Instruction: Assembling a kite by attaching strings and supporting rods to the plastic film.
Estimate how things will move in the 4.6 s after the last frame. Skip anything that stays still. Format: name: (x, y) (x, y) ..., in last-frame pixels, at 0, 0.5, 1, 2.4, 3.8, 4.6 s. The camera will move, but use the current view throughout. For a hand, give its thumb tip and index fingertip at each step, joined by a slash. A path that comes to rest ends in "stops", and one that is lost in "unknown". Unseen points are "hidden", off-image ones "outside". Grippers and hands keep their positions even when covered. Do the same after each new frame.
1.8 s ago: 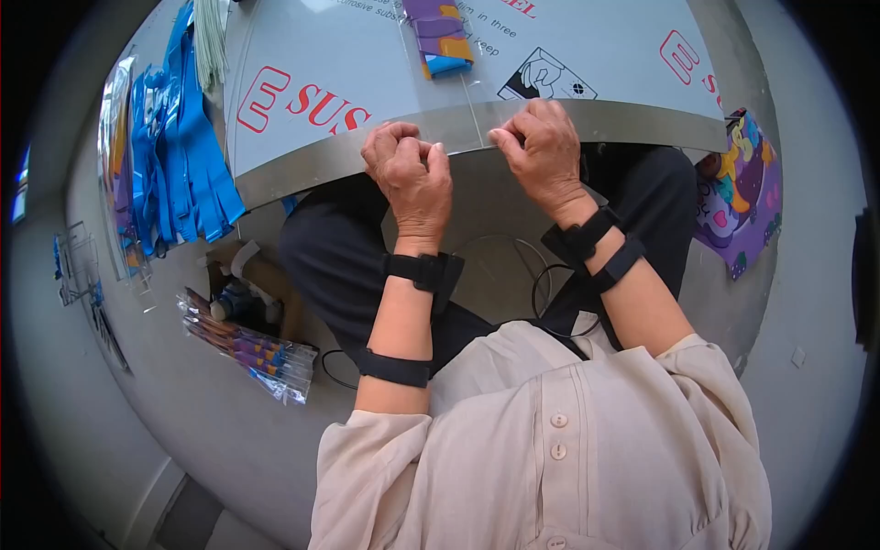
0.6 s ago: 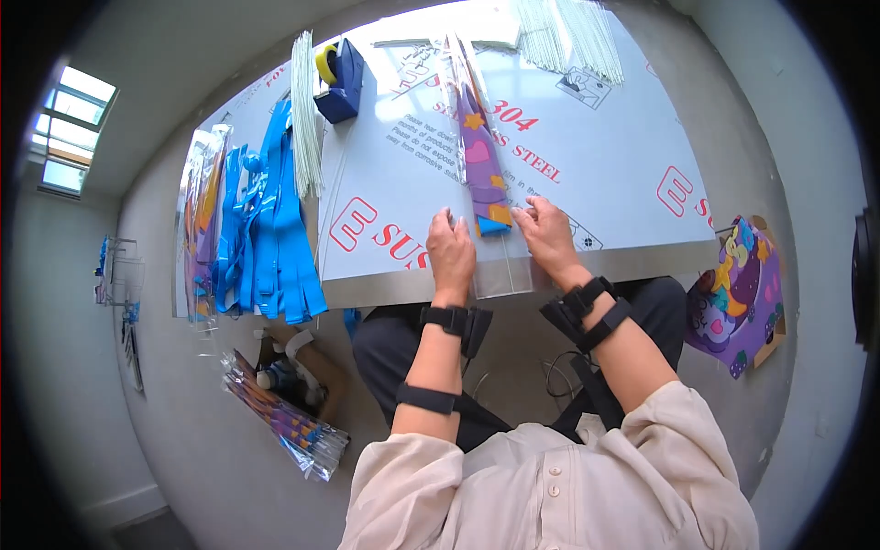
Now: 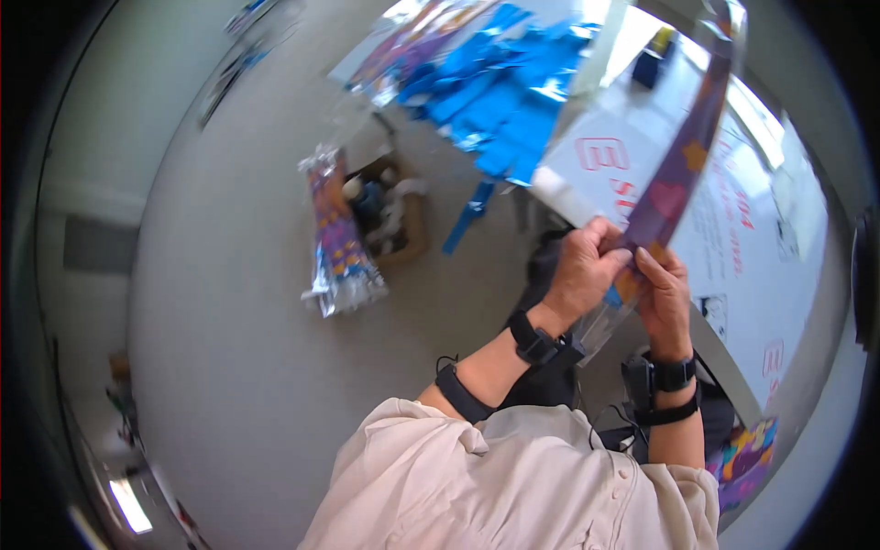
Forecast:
rolled purple kite in clear plastic sleeve: (683, 165) (338, 217) (314, 195) (346, 223) stops
left hand: (630, 250)/(629, 242) (359, 302)/(362, 302) (329, 245)/(329, 248) (413, 398)/(408, 396) (502, 353)/(501, 345) (633, 274)/(635, 264)
right hand: (642, 250)/(641, 243) (496, 275)/(496, 270) (518, 284)/(515, 282) (536, 302)/(543, 306) (653, 440)/(654, 425) (760, 367)/(768, 359)

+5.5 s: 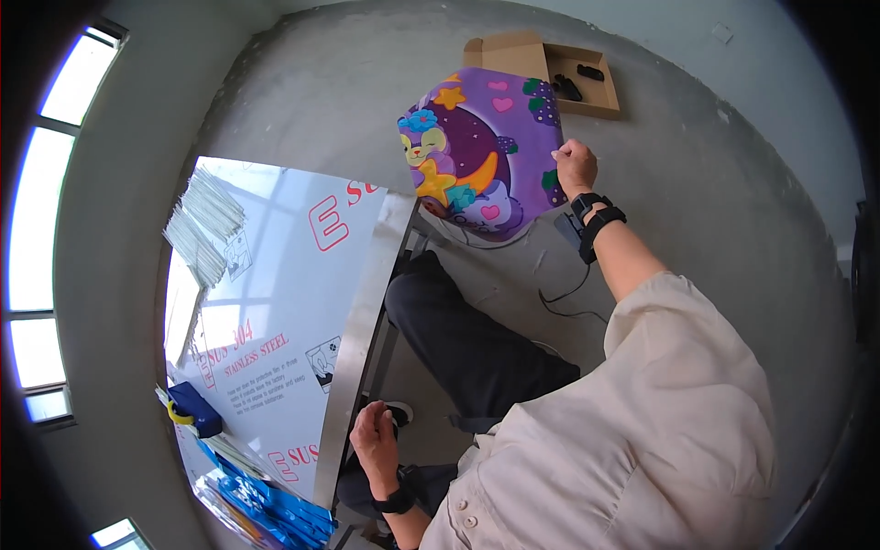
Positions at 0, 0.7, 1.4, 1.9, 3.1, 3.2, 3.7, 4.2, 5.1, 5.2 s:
purple cartoon-printed kite film: (481, 151) (483, 151) (317, 534) (299, 536) (323, 509) (313, 514) (300, 490) (303, 485) (303, 418) (305, 417)
left hand: (385, 413)/(383, 406) (398, 403)/(392, 395) (338, 506)/(327, 510) (237, 454)/(224, 450) (360, 423)/(320, 429) (345, 423)/(308, 422) (363, 426)/(331, 415) (369, 406)/(331, 399) (273, 484)/(280, 473) (273, 489)/(280, 478)
right hand: (547, 160)/(559, 153) (538, 117)/(534, 103) (386, 489)/(366, 474) (348, 382)/(341, 374) (323, 402)/(327, 425) (325, 413)/(325, 436) (337, 390)/(339, 413) (347, 373)/(329, 412) (310, 249)/(311, 249) (311, 232)/(313, 232)

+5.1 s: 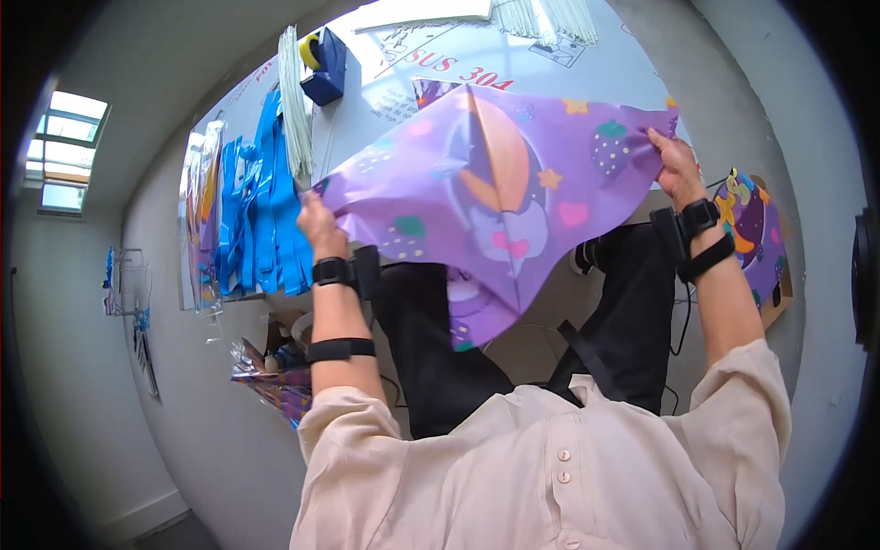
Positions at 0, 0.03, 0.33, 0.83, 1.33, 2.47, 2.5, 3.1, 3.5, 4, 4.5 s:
purple cartoon-printed kite film: (492, 186) (491, 188) (488, 159) (478, 153) (490, 156) (489, 164) (487, 165) (488, 158) (489, 170) (488, 163) (493, 163)
left hand: (309, 187)/(327, 187) (298, 191)/(316, 191) (273, 197)/(287, 197) (278, 182)/(268, 186) (463, 168)/(440, 131) (481, 69)/(459, 52) (476, 70)/(459, 52) (470, 82)/(460, 48) (464, 94)/(454, 48) (483, 135)/(466, 87) (463, 93)/(452, 65)
right hand: (643, 130)/(635, 129) (651, 125)/(644, 124) (676, 119)/(672, 122) (663, 100)/(683, 88) (531, 182)/(535, 138) unknown

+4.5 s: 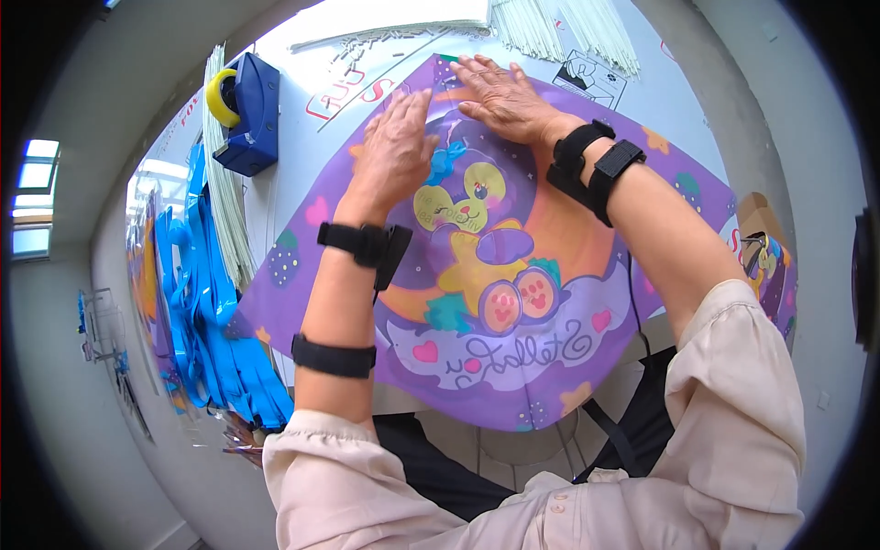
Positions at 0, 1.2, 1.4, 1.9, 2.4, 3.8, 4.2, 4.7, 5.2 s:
purple cartoon-printed kite film: (492, 247) (493, 248) (490, 250) (496, 257) (493, 266) (480, 248) stops
thin white kite rod: hidden hidden hidden hidden hidden hidden hidden outside (564, 213)
left hand: (448, 149)/(428, 100) (468, 215)/(441, 159) (448, 231)/(413, 178) (514, 334)/(482, 283) (487, 364)/(419, 297) (534, 356)/(512, 302) unknown
right hand: (461, 114)/(453, 75) (494, 212)/(491, 150) (510, 224)/(508, 162) (517, 320)/(523, 268) (527, 378)/(523, 316) (416, 131)/(432, 84) (511, 42)/(518, 38) (567, 44)/(572, 42) (556, 327)/(564, 334)

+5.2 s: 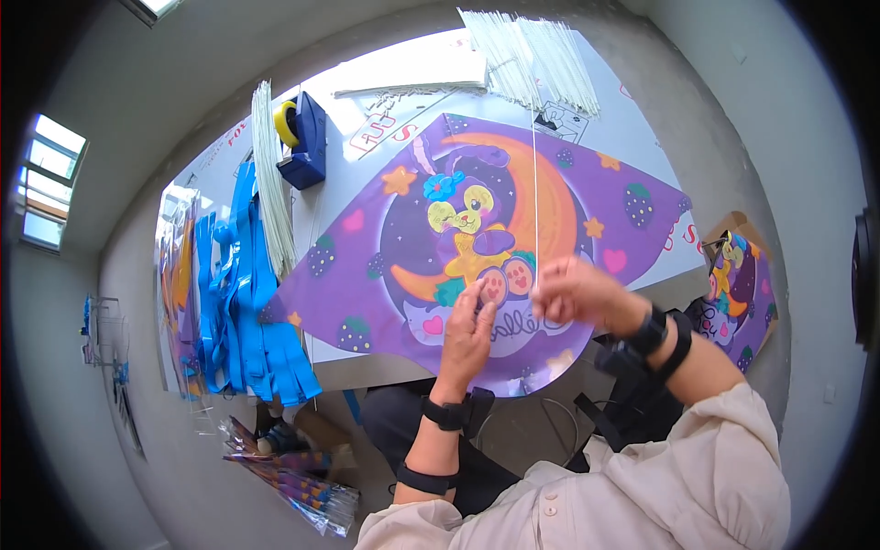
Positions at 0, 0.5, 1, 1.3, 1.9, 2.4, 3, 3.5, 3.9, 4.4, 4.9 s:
thin white kite rod: (535, 206) (451, 275) (442, 262) (431, 258) (481, 297) (493, 298) (500, 294) (501, 296) (493, 281) (495, 261) (498, 259)
small white rod connector: hidden hidden hidden (493, 110) (537, 145) (550, 158) (553, 162) (548, 179) (480, 208) (473, 183) (472, 179)
left hand: (500, 310)/(485, 274) (461, 321)/(462, 300) (444, 326)/(443, 314) (413, 345)/(411, 328) (444, 400)/(444, 386) (448, 400)/(448, 386) (456, 392)/(456, 377) (466, 380)/(464, 375) (493, 294)/(491, 301) (485, 227)/(481, 230) (484, 220)/(480, 222)
right hand: (536, 287)/(542, 293) (502, 195)/(504, 203) (474, 90)/(486, 86) (497, 103)/(491, 107) (543, 145)/(532, 143) (556, 157)/(548, 152) (560, 164)/(554, 164) (554, 171)/(548, 171) (479, 206)/(484, 203) (470, 185)/(477, 186) (479, 178)/(477, 178)

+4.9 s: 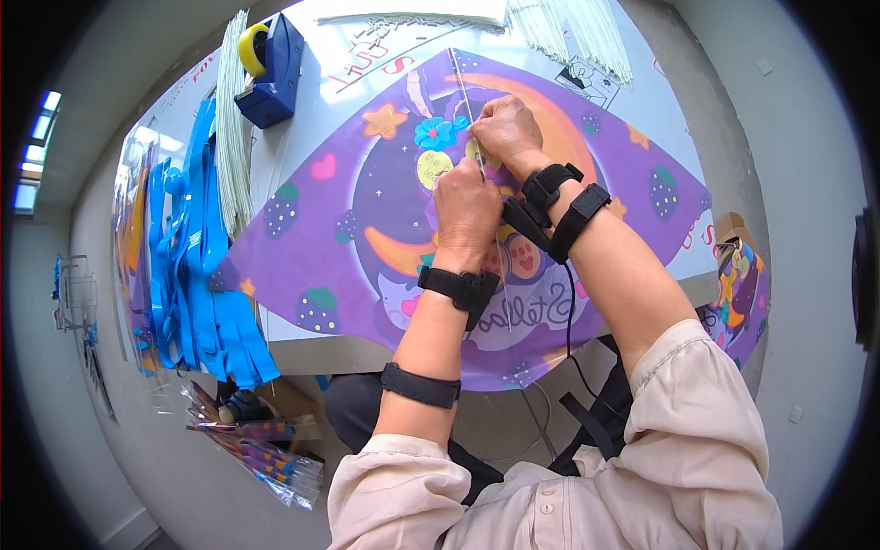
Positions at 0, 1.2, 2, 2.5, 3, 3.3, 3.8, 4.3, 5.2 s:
small white rod connector: (472, 128) (472, 150) (468, 143) hidden hidden hidden hidden hidden hidden
left hand: (484, 180)/(478, 181) (483, 181)/(479, 181) (495, 258)/(501, 213) (497, 285)/(503, 226) stops
right hand: (481, 128)/(478, 127) (479, 145)/(483, 140) (479, 131)/(485, 129) (476, 146)/(469, 128) (468, 151)/(456, 127) (467, 186)/(457, 127) unknown

